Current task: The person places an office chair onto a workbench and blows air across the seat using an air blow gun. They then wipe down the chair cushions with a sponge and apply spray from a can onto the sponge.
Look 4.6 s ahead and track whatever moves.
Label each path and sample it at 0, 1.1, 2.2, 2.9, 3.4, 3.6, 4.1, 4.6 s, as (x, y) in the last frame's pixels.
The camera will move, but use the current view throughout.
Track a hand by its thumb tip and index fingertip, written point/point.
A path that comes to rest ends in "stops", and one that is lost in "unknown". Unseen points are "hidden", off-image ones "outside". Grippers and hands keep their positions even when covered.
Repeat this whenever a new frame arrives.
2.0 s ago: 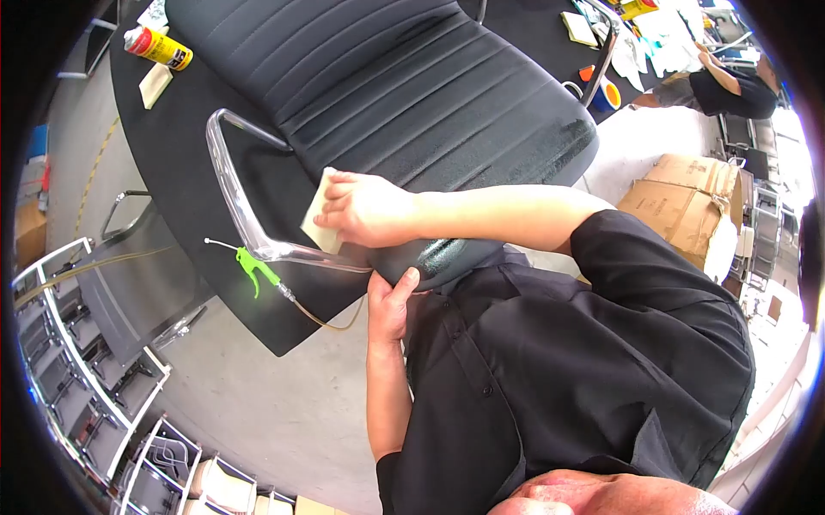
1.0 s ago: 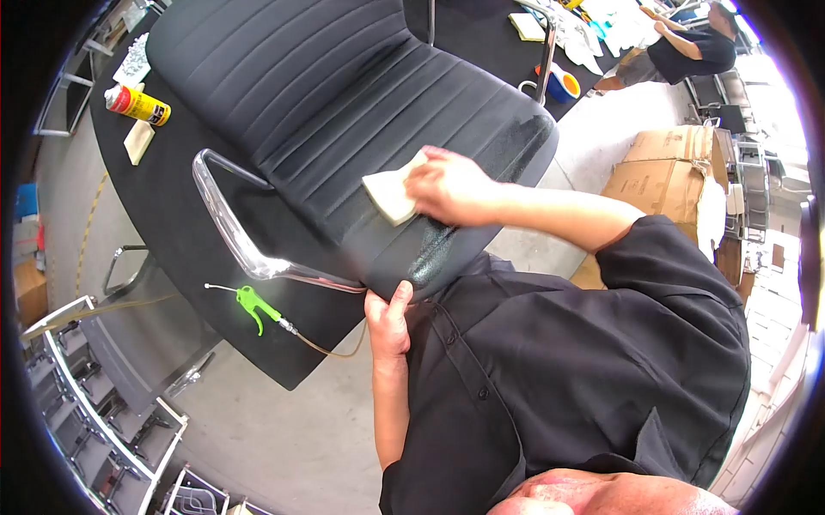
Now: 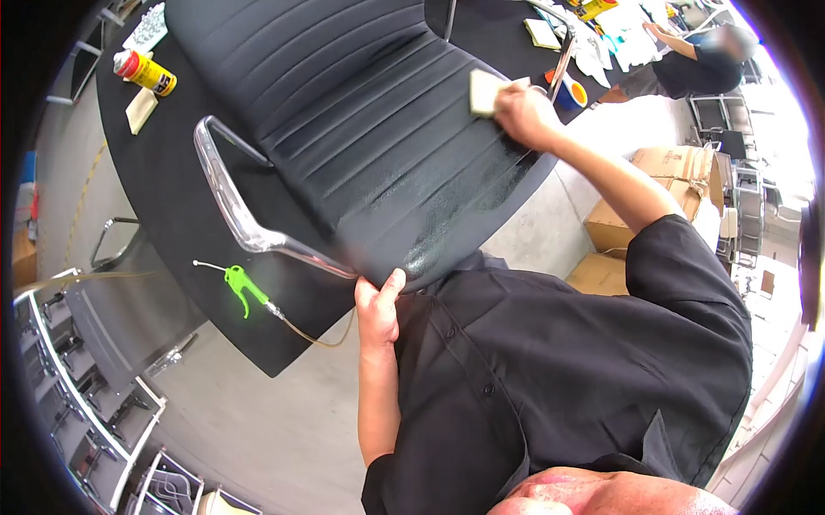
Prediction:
black office chair with chrome armrests: (346, 80) (344, 93) (374, 88) (373, 85) (359, 92) (365, 97) (374, 94) (389, 88)
pale yellow sponge: (490, 94) (372, 213) (512, 121) (436, 172) (503, 134) (392, 259) (405, 266) (456, 213)
left hand: (397, 271)/(392, 252) (404, 273)/(394, 253) (404, 276)/(393, 254) (411, 279)/(397, 254) (410, 281)/(398, 253) (415, 295)/(399, 254) (413, 285)/(396, 250) (411, 282)/(394, 251)
right hand: (497, 117)/(503, 112) (399, 222)/(381, 217) (527, 140)/(517, 131) (465, 191)/(462, 184) (516, 156)/(513, 152) (433, 272)/(423, 262) (445, 277)/(431, 268) (490, 225)/(484, 214)

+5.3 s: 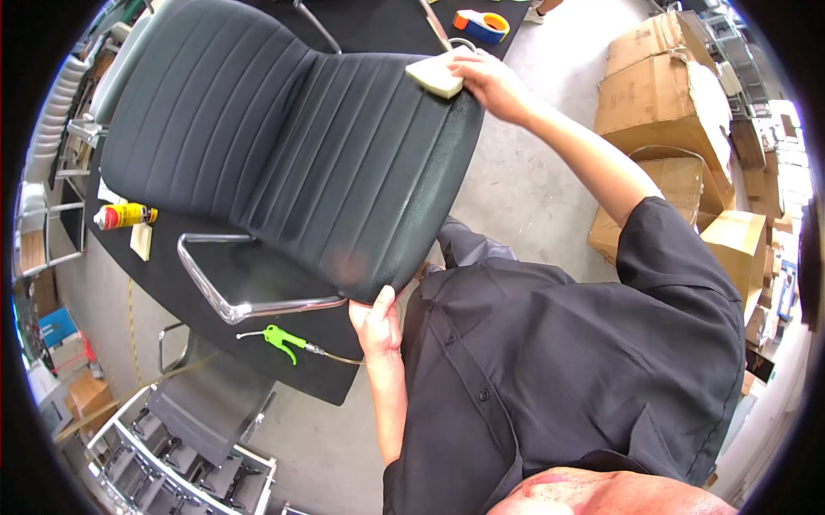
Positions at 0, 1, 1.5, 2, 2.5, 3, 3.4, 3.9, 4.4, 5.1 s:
black office chair with chrome armrests: (280, 138) (275, 145) (273, 156) (273, 116) (274, 100) (267, 119) (275, 150) (291, 144) (292, 140) (269, 127)
pale yellow sponge: (438, 75) (392, 257) (479, 145) outside outside (303, 7) (390, 73) (446, 165) (437, 81) (429, 75)
left hand: (386, 287)/(365, 267) (338, 313)/(326, 299) (266, 322)/(278, 313) (291, 327)/(304, 309) (313, 387)/(322, 365) (331, 261)/(340, 212) (267, 298)/(291, 276) (404, 244)/(399, 246) (394, 242)/(381, 261) (323, 242)/(310, 255)
right hand: (462, 85)/(452, 77) (426, 253)/(411, 244) (517, 137)/(499, 135) outside outside outside (418, 55)/(407, 59) (455, 144)/(441, 151) (449, 71)/(443, 80) (452, 72)/(448, 69)

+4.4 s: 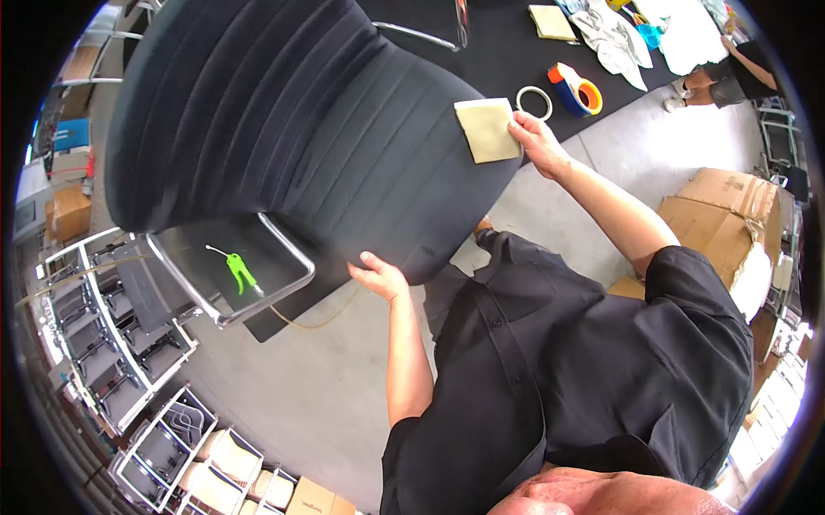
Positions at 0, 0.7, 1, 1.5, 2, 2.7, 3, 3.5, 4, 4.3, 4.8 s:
black office chair with chrome armrests: (317, 118) (306, 92) (313, 87) (315, 83) (307, 91) (295, 108) (294, 111) (306, 102) (315, 98) (320, 92) (325, 87)
pale yellow sponge: (487, 129) (477, 123) (414, 189) (480, 140) (433, 180) (374, 215) (367, 219) (417, 227) (429, 209) (412, 218) (447, 202)
left hand: (362, 251)/(348, 257) (306, 217)/(293, 219) (305, 217)/(295, 218) (307, 215)/(307, 222) (308, 214)/(316, 212) (311, 213)/(325, 225) (312, 213)/(325, 227) (311, 213)/(327, 225) (310, 213)/(325, 224) (310, 213)/(323, 220) (307, 214)/(311, 214)
right hand: (504, 125)/(495, 130) (500, 133)/(499, 128) (428, 217)/(420, 201) (483, 165)/(482, 143) (419, 207)/(426, 194) (372, 242)/(362, 223) (367, 248)/(356, 233) (407, 254)/(404, 247) (422, 233)/(419, 227) (409, 236)/(412, 231) (443, 216)/(444, 212)

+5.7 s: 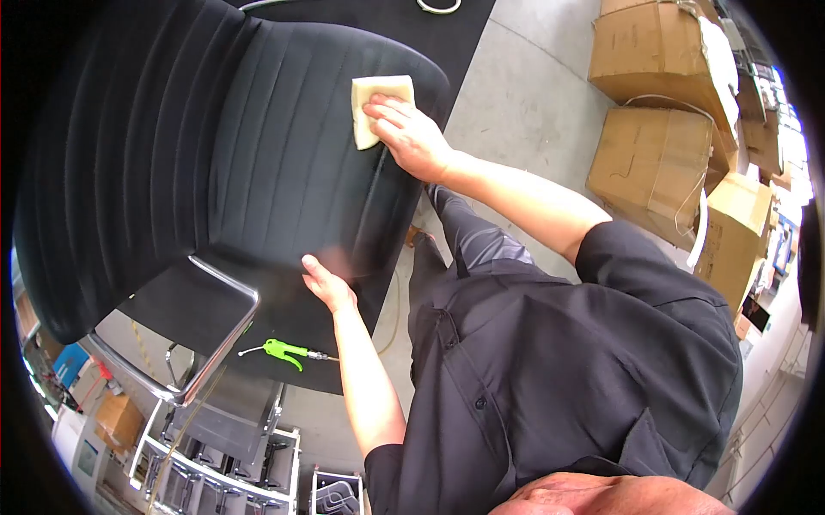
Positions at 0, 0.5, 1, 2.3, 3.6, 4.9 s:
black office chair with chrome armrests: (217, 129) (211, 139) (196, 139) (217, 139) (211, 156) (208, 154)
pale yellow sponge: (379, 108) (378, 90) (376, 73) (362, 92) (315, 282) (289, 263)
left hand: (301, 257)/(301, 252) (308, 252)/(323, 255) (312, 249)/(322, 251) (308, 263)/(322, 252) (359, 239)/(361, 243) (358, 244)/(356, 244)
right hand: (382, 123)/(375, 115) (388, 111)/(383, 101) (388, 83)/(377, 72) (374, 100)/(371, 90) (335, 283)/(326, 283) (304, 257)/(295, 259)

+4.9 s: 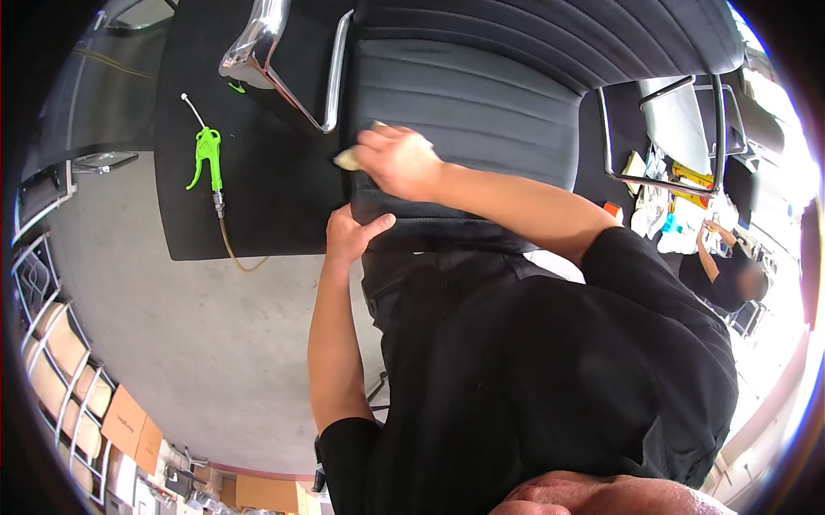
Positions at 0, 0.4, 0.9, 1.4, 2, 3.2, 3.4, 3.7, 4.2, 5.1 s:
pale yellow sponge: (360, 152) (336, 140) (534, 170) (376, 149) (557, 167) (551, 148) (544, 141) (379, 109) (520, 134) (477, 102)
right hand: (372, 169)/(369, 160) (346, 161)/(334, 152) (529, 184)/(529, 176) (387, 175)/(374, 161) (555, 177)/(561, 172) (549, 157)/(550, 153) (536, 152)/(537, 146) (390, 135)/(376, 122) (515, 146)/(513, 140) (470, 112)/(470, 108)

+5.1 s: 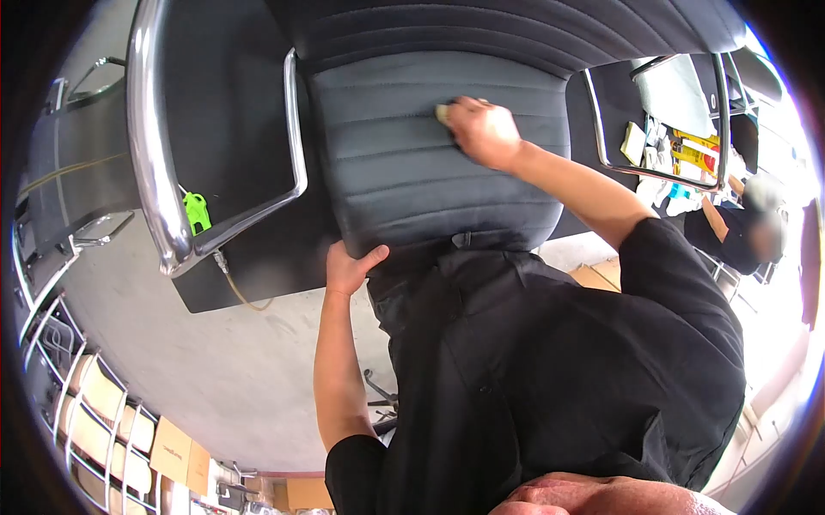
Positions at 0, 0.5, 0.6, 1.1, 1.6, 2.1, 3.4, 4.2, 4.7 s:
pale yellow sponge: (452, 112) (381, 114) (456, 109) (343, 112) (527, 108) (512, 105) (533, 104) (534, 84) (430, 74)
right hand: (446, 124)/(446, 120) (394, 130)/(376, 122) (461, 123)/(450, 115) (357, 135)/(346, 128) (518, 120)/(516, 116) (503, 127)/(505, 116) (522, 126)/(525, 123) (527, 101)/(525, 99) (439, 105)/(438, 101)

